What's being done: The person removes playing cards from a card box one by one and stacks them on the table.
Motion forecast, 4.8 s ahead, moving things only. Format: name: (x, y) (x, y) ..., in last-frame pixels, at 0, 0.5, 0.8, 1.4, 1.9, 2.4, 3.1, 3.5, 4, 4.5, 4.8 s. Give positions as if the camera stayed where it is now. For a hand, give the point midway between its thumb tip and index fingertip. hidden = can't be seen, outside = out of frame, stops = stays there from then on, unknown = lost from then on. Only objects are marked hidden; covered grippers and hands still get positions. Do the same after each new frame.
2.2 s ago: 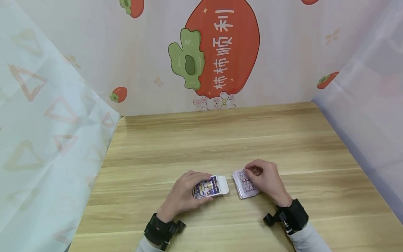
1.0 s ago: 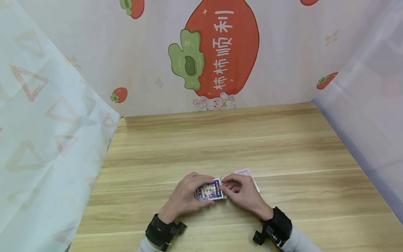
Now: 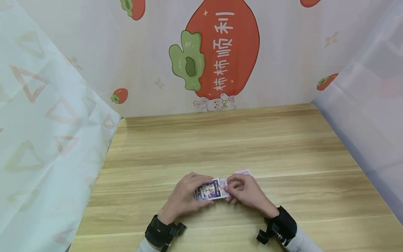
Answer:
pink-backed playing card: (224, 188) (226, 183) (228, 179) (236, 174) (242, 177) (247, 178) (247, 183) stops
right hand: (223, 189) (229, 185) (233, 182) (241, 173) (245, 170) stops

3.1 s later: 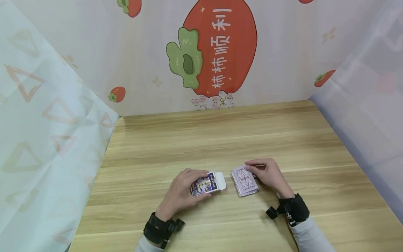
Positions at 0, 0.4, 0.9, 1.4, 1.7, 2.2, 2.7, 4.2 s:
right hand: (244, 167) (244, 168) (245, 169) (245, 169) (245, 166) (236, 169) (223, 181) (223, 185)

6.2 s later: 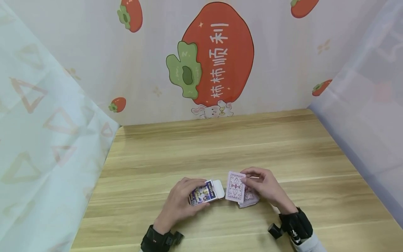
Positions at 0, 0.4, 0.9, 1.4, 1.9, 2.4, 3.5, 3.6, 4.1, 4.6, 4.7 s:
purple card box: (202, 193) (202, 192) (202, 192) (202, 192) (202, 192) (203, 191) (206, 196) (207, 198) (208, 200) (206, 197) (204, 195)
pink-backed playing card: (236, 187) (241, 180) (244, 187) (243, 188) (244, 188) (242, 182) stops
left hand: (204, 196) (204, 195) (204, 195) (204, 195) (205, 195) (206, 195) (208, 199) (208, 201) (210, 203) (208, 201) (207, 198)
right hand: (240, 179) (246, 172) (245, 175) (244, 176) (245, 177) (244, 176) (223, 191) (221, 194) (219, 200) (221, 195) (224, 192)

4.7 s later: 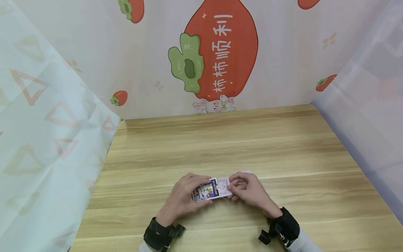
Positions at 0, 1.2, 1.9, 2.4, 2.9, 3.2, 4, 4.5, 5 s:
pink-backed playing card: (224, 186) (247, 179) (245, 183) (246, 184) (246, 184) (245, 183) (245, 180) stops
left hand: (208, 193) (204, 185) stops
right hand: (225, 187) (248, 169) (246, 172) (246, 172) (245, 173) (245, 172) (234, 177) (218, 193) (221, 191)

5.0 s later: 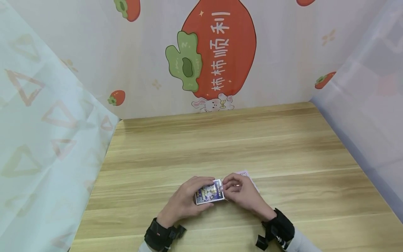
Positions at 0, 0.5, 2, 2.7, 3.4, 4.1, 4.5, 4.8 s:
purple card box: (210, 193) (205, 188) (205, 186) (206, 188) (210, 194) (206, 190) (206, 188) (205, 186)
pink-backed playing card: hidden (226, 182) (245, 183) stops
pink-backed playing card: hidden hidden hidden hidden hidden (225, 183) (231, 178) (244, 177)
left hand: (211, 195) (207, 190) (206, 187) (207, 191) (211, 196) (208, 191) (207, 188) (207, 187)
right hand: (220, 190) (228, 179) (243, 172) (240, 172) (219, 192) (227, 183) (238, 176) (246, 168)

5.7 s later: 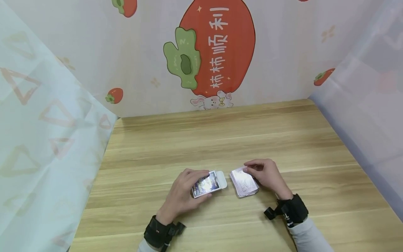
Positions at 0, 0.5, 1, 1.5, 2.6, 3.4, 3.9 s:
pink-backed playing card: hidden hidden hidden hidden hidden (223, 183) (227, 176)
left hand: (207, 185) (207, 185) (207, 185) (207, 187) (210, 193) (209, 192) (207, 187)
right hand: (242, 169) (242, 170) (243, 169) (242, 171) (221, 186) (222, 186) (232, 176)

